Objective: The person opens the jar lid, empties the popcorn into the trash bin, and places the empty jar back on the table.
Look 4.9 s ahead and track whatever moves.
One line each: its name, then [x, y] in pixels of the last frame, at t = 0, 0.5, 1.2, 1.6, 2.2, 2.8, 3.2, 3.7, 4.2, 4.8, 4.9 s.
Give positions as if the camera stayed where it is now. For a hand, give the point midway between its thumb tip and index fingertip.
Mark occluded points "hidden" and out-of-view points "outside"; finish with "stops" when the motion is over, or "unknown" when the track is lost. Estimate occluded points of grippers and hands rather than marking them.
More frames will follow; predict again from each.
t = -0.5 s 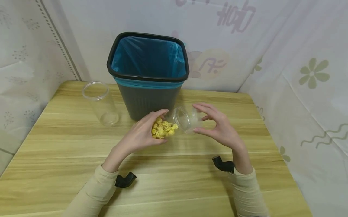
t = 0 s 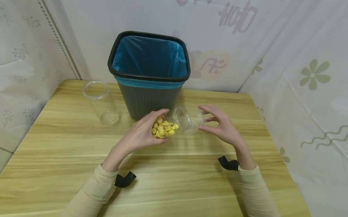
clear plastic popcorn jar: [165, 125] [165, 125] [165, 124] [165, 124] [164, 124] [164, 123] [163, 122] [160, 116] [156, 109] [149, 100] [147, 98]
translucent round jar lid: [200, 118] [205, 120] [212, 124] [213, 126] [211, 128] stops
left hand: [163, 127] [163, 127] [163, 126] [162, 125] [162, 124] [161, 125] [161, 123] [157, 118] [153, 111] [145, 103] [143, 101]
right hand: [195, 118] [198, 119] [204, 125] [205, 127] [203, 130] [203, 125] [204, 116] [201, 107] [197, 92] [190, 73] [189, 71]

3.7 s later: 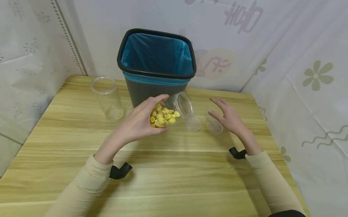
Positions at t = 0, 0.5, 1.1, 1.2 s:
clear plastic popcorn jar: [166, 112] [163, 106] [157, 97] [155, 95]
left hand: [163, 114] [160, 108] [153, 99] [151, 97]
right hand: [205, 105] [202, 90] [196, 72] [196, 69]

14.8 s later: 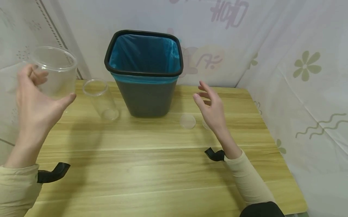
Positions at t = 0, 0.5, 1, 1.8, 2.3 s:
clear plastic popcorn jar: [56, 81] [66, 105] [74, 112] stops
left hand: [51, 79] [62, 104] [71, 110] [68, 112] [61, 111]
right hand: [193, 87] [193, 91] [195, 96] [194, 100] [195, 101]

